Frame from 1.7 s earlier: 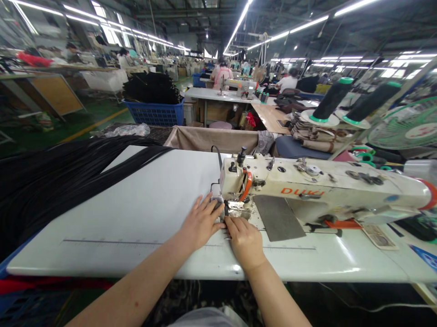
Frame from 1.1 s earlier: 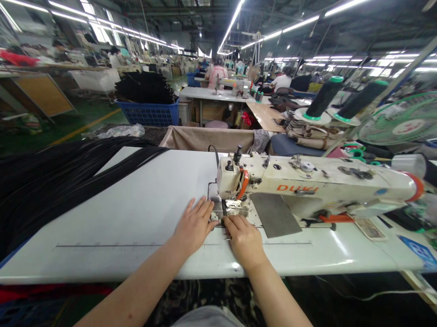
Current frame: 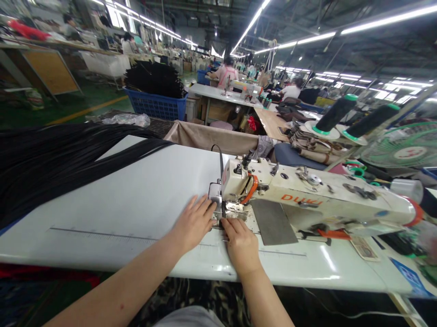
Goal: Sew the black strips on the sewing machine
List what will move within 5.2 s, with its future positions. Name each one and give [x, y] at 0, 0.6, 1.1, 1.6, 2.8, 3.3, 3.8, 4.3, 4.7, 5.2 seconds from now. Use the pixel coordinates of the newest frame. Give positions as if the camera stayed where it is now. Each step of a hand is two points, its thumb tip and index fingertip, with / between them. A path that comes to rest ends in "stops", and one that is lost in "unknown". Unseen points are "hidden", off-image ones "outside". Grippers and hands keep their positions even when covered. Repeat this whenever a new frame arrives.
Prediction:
black fabric strip: [222, 162] [221, 162] [222, 161] [222, 160] [221, 156] [222, 154] [202, 167] [192, 169] [194, 173] [204, 177]
left hand: [213, 218]/[217, 205] [211, 217]/[221, 210] [209, 212]/[219, 205] [208, 207]/[218, 201] [209, 211]/[222, 207] [219, 197]/[224, 193] [219, 199]/[220, 198] [214, 207]/[216, 207] [214, 214]/[218, 212] [218, 221]/[221, 218]
right hand: [227, 226]/[222, 218] [229, 227]/[222, 218] [231, 227]/[222, 215] [232, 227]/[223, 211] [257, 244]/[246, 228] stops

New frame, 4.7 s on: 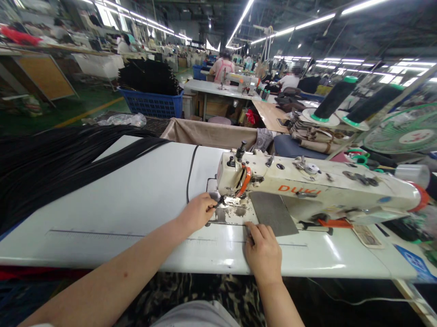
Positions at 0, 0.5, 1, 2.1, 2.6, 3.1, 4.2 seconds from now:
black fabric strip: [190, 169] [201, 172] [203, 176] [202, 177] [200, 177] hidden [199, 179]
small black thread snips: [251, 239] [250, 239] [240, 231] [242, 213] [233, 215] hidden [236, 215]
left hand: [213, 209]/[217, 207] [218, 216]/[220, 213] [223, 224]/[223, 217] [224, 216]/[219, 217] [226, 212]/[217, 216] unknown
right hand: [254, 236]/[246, 223] [255, 236]/[247, 223] [235, 228]/[232, 217] [229, 208]/[232, 215] [221, 212]/[222, 215] [227, 208]/[232, 218] [223, 208]/[225, 217]

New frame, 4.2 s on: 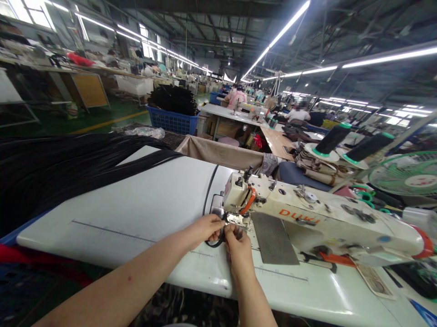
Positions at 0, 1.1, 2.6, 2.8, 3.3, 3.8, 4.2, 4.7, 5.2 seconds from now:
black fabric strip: [207, 193] [206, 192] [205, 193] [205, 193] [204, 194] [205, 195] [202, 207] [181, 240] [138, 266]
left hand: [231, 221]/[221, 227] [225, 233]/[220, 231] [220, 231]/[218, 232] [217, 230]/[217, 231] [222, 231]/[218, 231] [221, 237]/[215, 237] [225, 251]/[218, 253] [194, 283]/[196, 286] [182, 307]/[183, 307]
right hand: [226, 224]/[226, 234] [230, 236]/[230, 228] [231, 231]/[231, 238] [230, 234]/[232, 240] [228, 235]/[230, 238] [231, 233]/[237, 237] [226, 244]/[218, 226] [224, 248]/[218, 233] [224, 249]/[221, 236]

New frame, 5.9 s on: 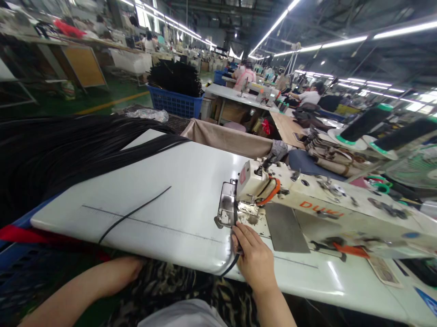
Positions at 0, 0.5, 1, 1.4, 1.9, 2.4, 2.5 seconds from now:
black fabric strip: [164, 286] [223, 275] [226, 270] [232, 268] [238, 264] [237, 254] [234, 245]
right hand: [236, 237]/[232, 227] [236, 238]/[232, 227] [236, 237]/[231, 225] [236, 238]/[230, 227] [237, 239]/[232, 229] [248, 248]/[237, 231] [258, 256]/[248, 239]

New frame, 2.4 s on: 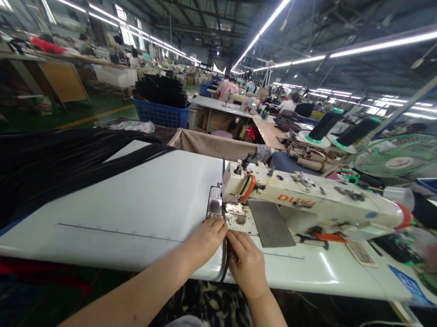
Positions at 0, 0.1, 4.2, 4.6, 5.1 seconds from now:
black fabric strip: [226, 254] [224, 246] [223, 157] [225, 158] [226, 159]
black fabric strip: hidden hidden [235, 256] [225, 237] [225, 237]
left hand: [220, 232]/[227, 227] [219, 232]/[227, 228] [218, 202]/[221, 193] [226, 194]/[227, 183] [223, 190]/[228, 186]
right hand: [236, 247]/[225, 231] [247, 253]/[236, 238] [236, 269]/[239, 249] [228, 250]/[225, 236] [227, 245]/[225, 233]

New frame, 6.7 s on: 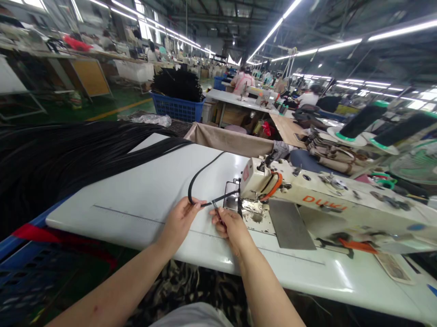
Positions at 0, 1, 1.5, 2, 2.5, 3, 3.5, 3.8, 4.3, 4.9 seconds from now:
black fabric strip: [199, 172] [59, 193] hidden hidden hidden hidden hidden hidden hidden hidden
black fabric strip: [238, 195] [240, 211] [240, 209] [239, 214] [240, 222] [240, 229] [240, 230] [239, 227] [239, 202] [239, 176]
small black thread snips: [218, 213] [241, 242] [241, 241] [240, 245] [238, 250] [258, 247] [282, 244] [298, 242] [272, 248] [272, 247]
left hand: [201, 203]/[200, 203] [58, 187]/[66, 186] unknown
right hand: [219, 206]/[211, 214] [241, 237]/[243, 223] [242, 238]/[241, 222] [243, 243]/[242, 224] [241, 248]/[242, 229] [339, 192]/[346, 177] [351, 184]/[356, 175] [291, 228]/[287, 224] [267, 239]/[265, 234] [267, 239]/[265, 234]

